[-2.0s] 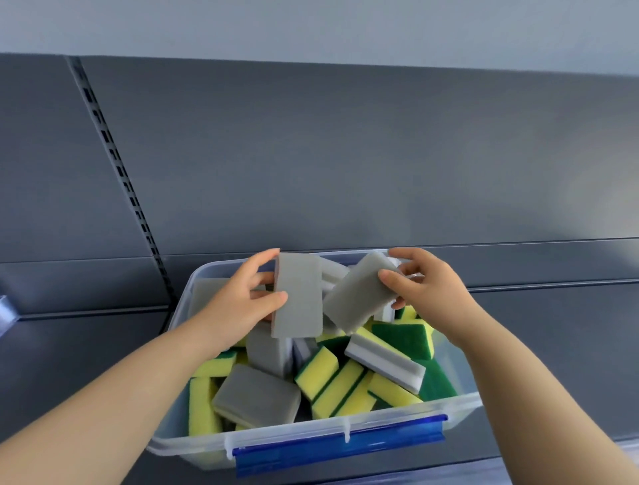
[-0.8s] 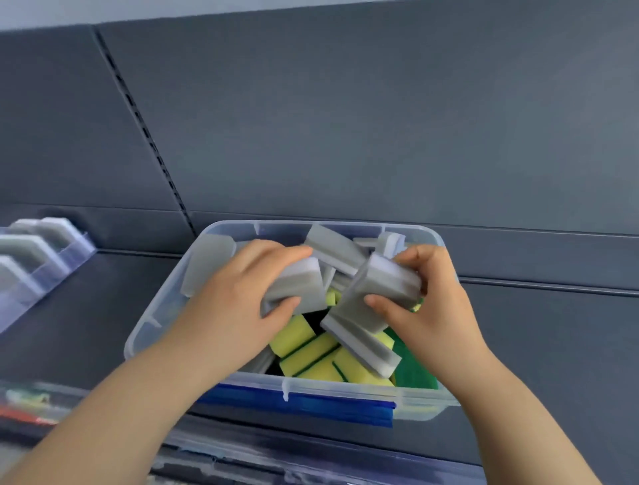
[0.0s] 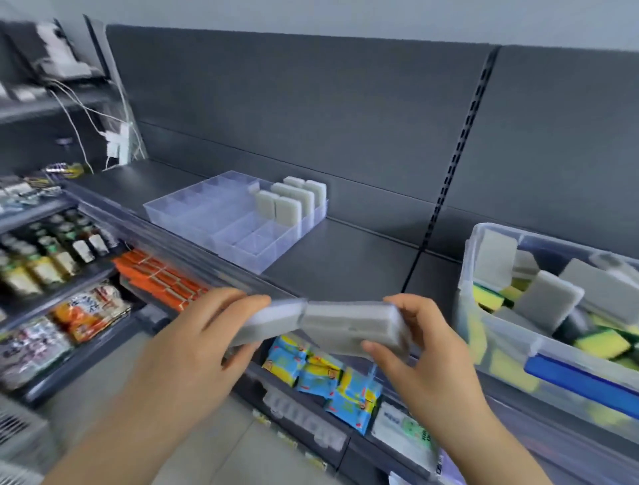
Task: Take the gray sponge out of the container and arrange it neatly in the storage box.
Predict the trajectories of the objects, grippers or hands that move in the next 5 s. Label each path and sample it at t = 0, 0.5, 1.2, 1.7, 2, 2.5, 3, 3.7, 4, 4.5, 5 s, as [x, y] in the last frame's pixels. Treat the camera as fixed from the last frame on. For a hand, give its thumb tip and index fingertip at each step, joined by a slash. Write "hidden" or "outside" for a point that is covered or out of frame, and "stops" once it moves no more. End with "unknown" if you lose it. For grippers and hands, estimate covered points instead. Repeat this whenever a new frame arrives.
gray sponge: [270, 320] [208, 231] [216, 185] [228, 183] [236, 187] [244, 208] [253, 221] [248, 215] stops
gray sponge: [354, 327] [284, 215] [265, 204] [259, 202] [260, 211] [265, 222] stops
left hand: [249, 340]/[266, 300] [196, 243]/[199, 209] [204, 190]/[209, 168] [219, 185]/[227, 168] [225, 191]/[234, 171] [236, 213]/[250, 194] [243, 225]/[261, 210] [236, 197]/[246, 197] [192, 208]/[204, 213] [138, 264]/[165, 263] [247, 398]/[283, 396]
right hand: [363, 348]/[379, 312] [294, 225]/[298, 195] [267, 209]/[267, 190] [262, 203]/[262, 189] [263, 211]/[262, 197] [267, 227]/[266, 212] [268, 228]/[267, 212] [259, 211]/[270, 199] [218, 223]/[235, 216] [139, 293]/[179, 276] outside

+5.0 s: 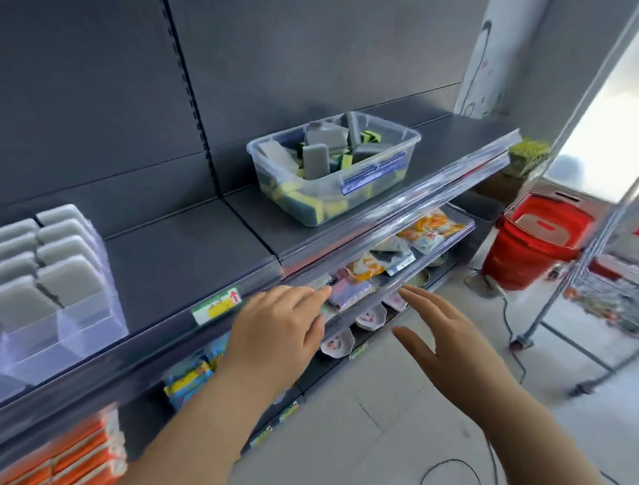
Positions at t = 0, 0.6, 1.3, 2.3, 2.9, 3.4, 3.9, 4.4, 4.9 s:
gray sponge: [316, 161] [316, 161] [316, 161] [330, 135] [335, 146] [337, 146] [345, 145] [348, 134] [355, 120]
gray sponge: [371, 152] [371, 152] [371, 152] [368, 120] [369, 147] [366, 145] [363, 123] [374, 116] [385, 112]
left hand: [321, 313]/[326, 294] [397, 199]/[394, 193] [333, 141]/[330, 138] [330, 108]/[322, 102] [335, 123]/[327, 117] [338, 123]/[330, 117] [348, 120]/[341, 113] [351, 110]/[347, 102] [367, 112]/[359, 91]
right hand: [394, 329]/[394, 281] [450, 212]/[443, 190] [376, 119]/[368, 106] [375, 122]/[374, 105] [378, 146]/[372, 145] [383, 144]/[363, 127] [377, 128]/[362, 106] [380, 106]/[378, 100] [392, 109]/[388, 91]

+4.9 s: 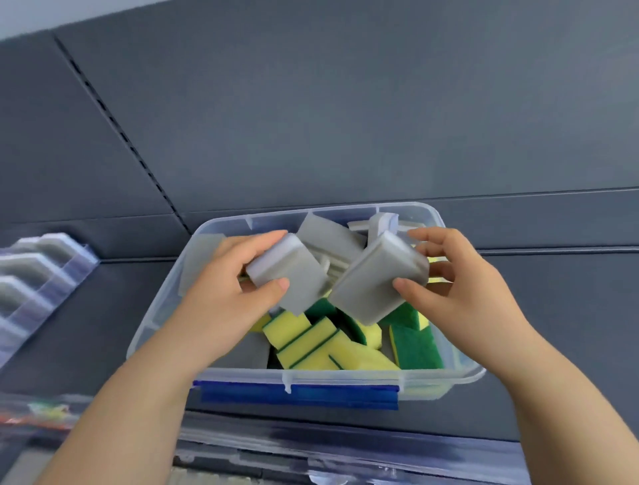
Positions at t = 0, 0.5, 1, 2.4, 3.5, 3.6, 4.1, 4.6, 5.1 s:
gray sponge: [289, 273] outside outside outside outside outside outside stops
gray sponge: [379, 278] outside outside outside outside outside outside stops
left hand: [291, 281]/[290, 230] outside outside outside outside outside outside outside outside
right hand: [395, 281]/[402, 236] [36, 434]/[3, 404] outside outside outside outside outside outside outside

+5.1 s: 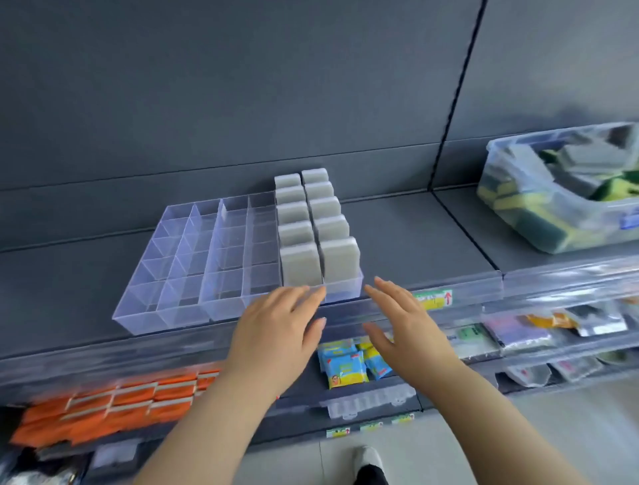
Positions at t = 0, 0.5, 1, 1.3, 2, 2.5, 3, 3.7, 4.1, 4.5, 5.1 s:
gray sponge: [591, 157] [591, 157] [591, 157] [591, 157] [591, 157] [597, 157] [600, 165] outside outside outside [458, 288]
gray sponge: hidden [638, 146] [638, 146] [638, 146] outside outside outside outside outside outside [480, 205]
left hand: [319, 319]/[318, 297] [565, 314]/[539, 300] outside outside [634, 172]/[634, 161] [615, 159]/[614, 137] [632, 173]/[617, 133] outside outside outside [503, 313]/[488, 268]
right hand: [365, 320]/[365, 281] outside outside outside outside outside outside outside outside outside [527, 209]/[549, 169]

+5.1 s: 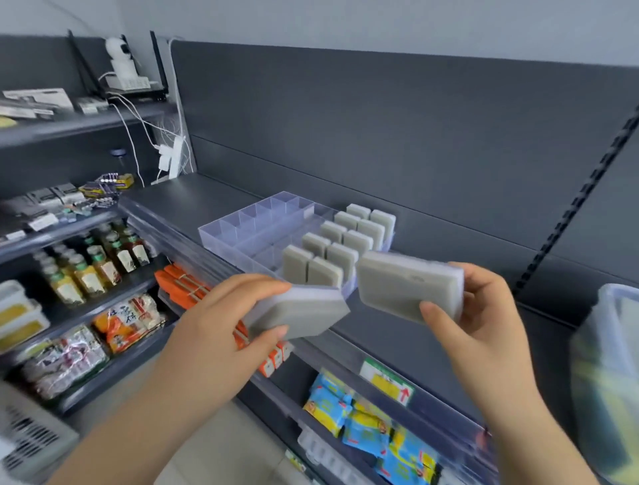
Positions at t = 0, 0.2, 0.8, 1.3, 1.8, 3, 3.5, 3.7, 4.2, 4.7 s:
gray sponge: [298, 311] [281, 238] [257, 185] [287, 169] [310, 185] [319, 203] [317, 202] stops
gray sponge: [410, 287] [369, 218] [318, 160] [323, 172] [329, 186] [331, 204] stops
left hand: [283, 334]/[293, 293] [273, 248]/[279, 215] [246, 190]/[251, 165] [283, 163]/[294, 150] [310, 177]/[323, 171] [317, 200]/[325, 199] [316, 198]/[325, 197] [316, 198]/[326, 196] [307, 165]/[311, 165] [269, 173]/[281, 173]
right hand: [421, 306]/[444, 273] [378, 230]/[392, 205] [325, 168]/[333, 142] [329, 175]/[337, 160] [337, 186]/[342, 173] [339, 204]/[338, 195] [338, 206]/[339, 197] [339, 205]/[338, 197] [332, 172]/[342, 166] [308, 188]/[318, 184]

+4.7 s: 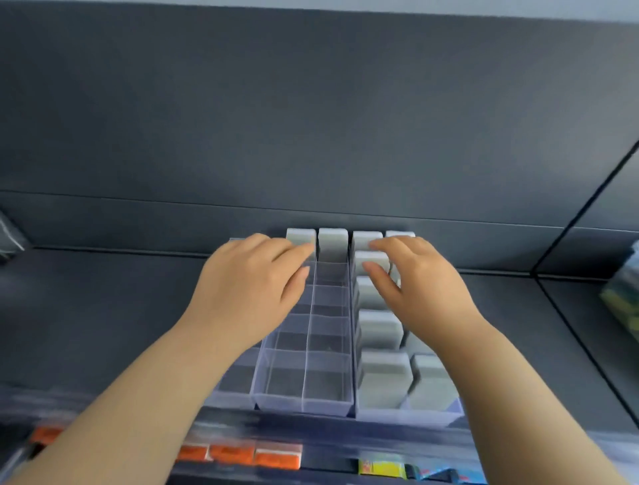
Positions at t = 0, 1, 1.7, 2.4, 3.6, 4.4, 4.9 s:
left hand: [298, 264]/[305, 251] outside outside outside outside outside outside
right hand: [368, 263]/[372, 248] outside outside outside outside outside outside

